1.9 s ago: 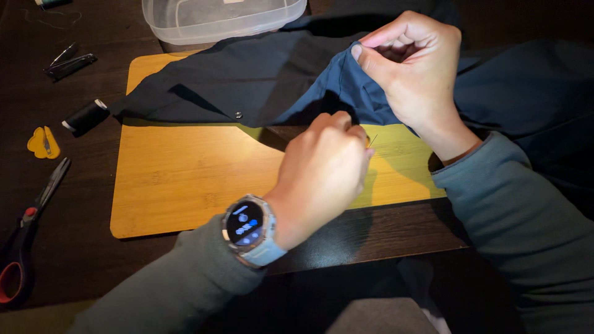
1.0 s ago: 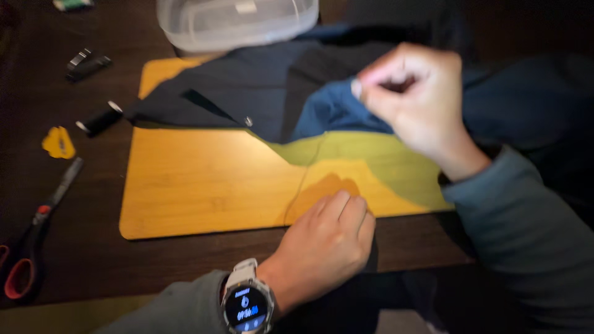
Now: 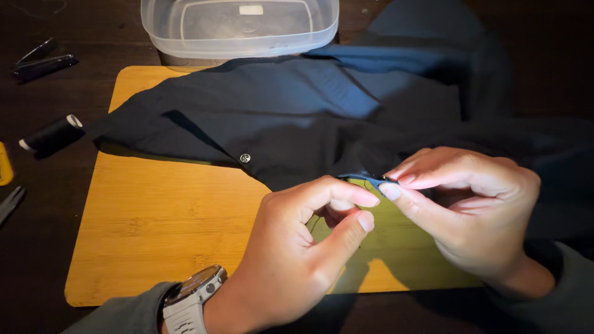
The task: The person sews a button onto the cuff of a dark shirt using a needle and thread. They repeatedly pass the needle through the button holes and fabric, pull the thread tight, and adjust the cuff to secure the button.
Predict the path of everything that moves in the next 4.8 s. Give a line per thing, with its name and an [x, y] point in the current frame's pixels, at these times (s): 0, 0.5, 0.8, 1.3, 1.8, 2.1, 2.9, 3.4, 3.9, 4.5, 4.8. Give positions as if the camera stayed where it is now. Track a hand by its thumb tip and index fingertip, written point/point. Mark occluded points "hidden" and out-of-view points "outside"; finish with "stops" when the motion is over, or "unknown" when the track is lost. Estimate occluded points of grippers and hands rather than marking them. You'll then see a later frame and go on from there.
dark navy shirt: [390, 121] [393, 118] [397, 118] stops
sewing needle with black thread: hidden [376, 196] [376, 199] [367, 195] [382, 172] [378, 190] [372, 192] [375, 196] [374, 201] [375, 204] [375, 206]
left hand: [368, 221]/[372, 202] [365, 222]/[375, 200] [366, 222]/[377, 199] [355, 211]/[372, 187] [365, 201]/[375, 179] [364, 216]/[376, 189] [363, 214]/[375, 187] [364, 219]/[377, 156] [366, 222]/[375, 182] [363, 224]/[368, 187] [364, 225]/[369, 189]

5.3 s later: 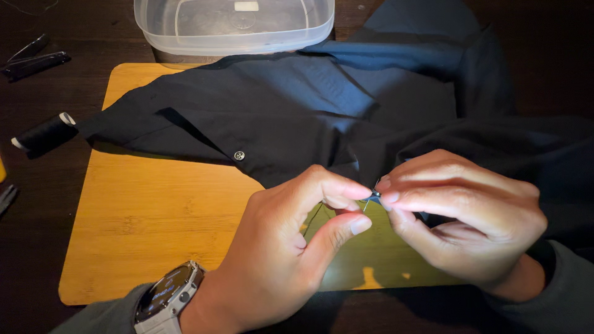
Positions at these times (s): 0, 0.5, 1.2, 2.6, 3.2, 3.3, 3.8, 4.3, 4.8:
dark navy shirt: [388, 115] [385, 114] [378, 127] [371, 146] [364, 146] [365, 147] [371, 144] [369, 147] [377, 148]
sewing needle with black thread: [367, 204] [368, 191] [371, 221] hidden hidden hidden hidden [341, 189] [349, 205]
small dark four-hole button: [376, 194] [372, 210] hidden [370, 233] [366, 247] [361, 250] [368, 250] [372, 256] [379, 259]
left hand: [361, 224]/[358, 197] [371, 227]/[358, 218] [363, 222]/[362, 219] [166, 61]/[190, 64] [104, 55]/[106, 65] [117, 56]/[120, 61] [318, 207]/[334, 196] [354, 257]/[348, 252] [364, 263]/[355, 258]
right hand: [381, 194]/[393, 190] [374, 205]/[388, 206] [378, 257]/[382, 238] [374, 232]/[406, 233] [372, 243]/[402, 241] [367, 249]/[397, 245] [384, 267]/[407, 267] [392, 276]/[404, 287] [401, 321]/[420, 295]

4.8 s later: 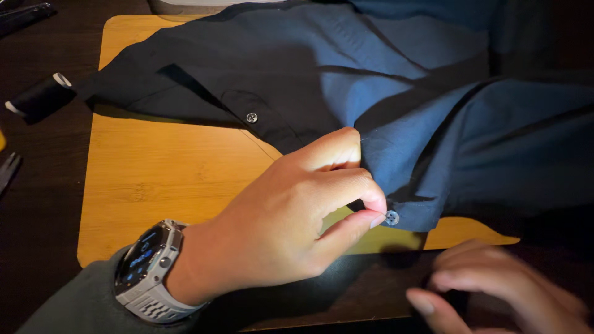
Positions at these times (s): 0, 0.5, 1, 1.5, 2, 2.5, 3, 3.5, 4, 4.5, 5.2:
dark navy shirt: [394, 97] [400, 107] [402, 106] [404, 106] [401, 107] [404, 106] [404, 107] [402, 107] [404, 107] [402, 109] [401, 111]
sewing needle with black thread: [360, 163] [367, 179] [374, 194] [367, 195] [361, 196] hidden hidden hidden hidden hidden hidden
small dark four-hole button: [392, 218] [397, 219] [405, 230] [401, 229] [394, 208] [401, 221] [401, 223] [407, 224] [411, 224] [414, 228] [414, 237]
left hand: [375, 222]/[365, 218] [387, 228]/[373, 219] [392, 233]/[377, 226] [403, 233]/[400, 213] [389, 217]/[390, 199] [405, 235]/[397, 207] [408, 242]/[387, 215] [400, 217]/[384, 199] [402, 228]/[392, 208] [401, 226]/[393, 215] [398, 234]/[393, 220]
right hand: [410, 280]/[431, 256] [427, 226]/[409, 218] [429, 239]/[417, 212] [420, 239]/[414, 221] [427, 239]/[417, 212] [413, 237]/[415, 209] [411, 238]/[436, 227] [398, 251]/[418, 236] [403, 242]/[421, 237] [413, 245]/[422, 239] [402, 245]/[417, 236]

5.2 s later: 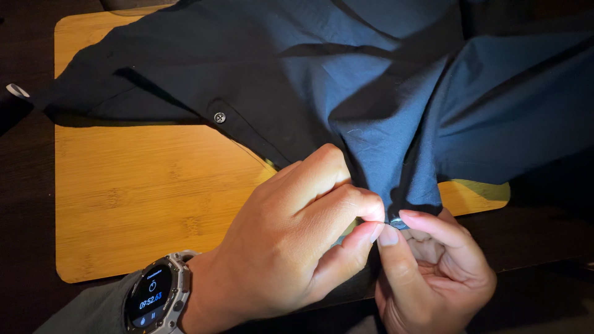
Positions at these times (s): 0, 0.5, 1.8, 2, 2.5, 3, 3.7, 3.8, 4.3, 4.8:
sewing needle with black thread: hidden hidden hidden [417, 213] [397, 217] [398, 215] [397, 219] [397, 220] [390, 211] hidden
small dark four-hole button: [397, 223] [394, 221] [403, 222] [403, 219] [398, 213] [396, 213] [392, 213] [392, 213] [390, 211] hidden
left hand: [376, 232]/[369, 218] [379, 231]/[373, 219] [372, 209]/[420, 175] [375, 220]/[393, 207] [388, 234]/[392, 217] [394, 241]/[392, 216] [378, 239]/[397, 230] [376, 236]/[394, 229] [379, 244]/[384, 221] [392, 223]/[389, 213]
right hand: [386, 231]/[400, 221] [382, 228]/[396, 222] [387, 223]/[401, 212] [389, 225]/[402, 214] [388, 224]/[401, 212] [388, 225]/[399, 211] [387, 226]/[398, 208] [387, 226]/[398, 207] [386, 225]/[395, 205] [384, 223]/[394, 204]

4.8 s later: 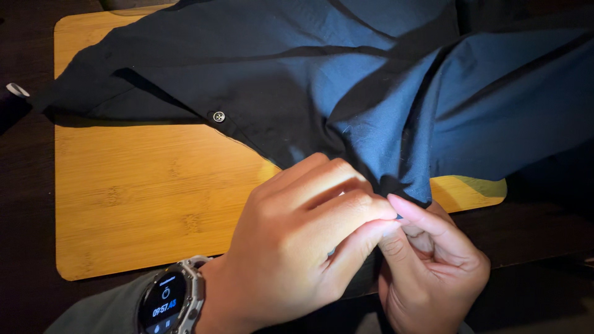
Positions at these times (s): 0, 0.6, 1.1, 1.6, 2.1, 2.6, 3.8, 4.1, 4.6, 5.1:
dark navy shirt: [370, 87] [370, 87] [368, 84] [372, 77] [368, 75] [363, 72] [352, 55] [349, 54] [356, 56] [355, 52]
sewing needle with black thread: hidden hidden hidden hidden hidden [348, 182] [330, 158] [320, 167] hidden hidden
left hand: [389, 224]/[386, 215] [395, 230]/[385, 223] [364, 222]/[388, 197] [376, 227]/[403, 202] [348, 206]/[373, 187] [334, 177]/[359, 177] [330, 169]/[332, 158] [319, 185]/[321, 183] [345, 292]/[338, 276] [351, 177]/[323, 161]
right hand: [382, 224]/[391, 204] [381, 223]/[389, 202] [388, 214]/[394, 188] [399, 212]/[401, 175] [383, 212]/[377, 170] [387, 166]/[384, 153] [352, 145]/[348, 131] [340, 147]/[335, 134] [364, 138]/[349, 127] [371, 142]/[347, 123]

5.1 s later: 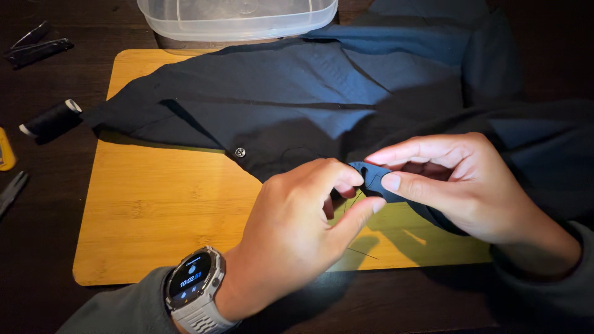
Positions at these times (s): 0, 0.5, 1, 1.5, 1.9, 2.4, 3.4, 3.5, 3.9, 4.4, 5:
small dark four-hole button: hidden hidden [368, 181] [364, 176] [363, 169] [363, 168] [372, 175] [376, 186] [385, 196] [391, 204] [389, 205]
left hand: [378, 204]/[356, 189] [363, 190]/[354, 187] [368, 222]/[351, 227] [371, 275]/[359, 274] [372, 325]/[368, 318] [374, 330]/[369, 320] [383, 321]/[379, 311] [383, 327]/[379, 319] [387, 245]/[355, 236] [382, 234]/[375, 234] [379, 250]/[371, 250]
right hand: [393, 180]/[373, 162] [392, 182]/[375, 153] [375, 190]/[376, 181] [379, 183]/[390, 180] [390, 175]/[397, 176] [391, 175]/[396, 174] [383, 184]/[395, 182] [385, 184]/[397, 186] [383, 190]/[407, 194] [379, 192]/[412, 200] [398, 189]/[408, 200]

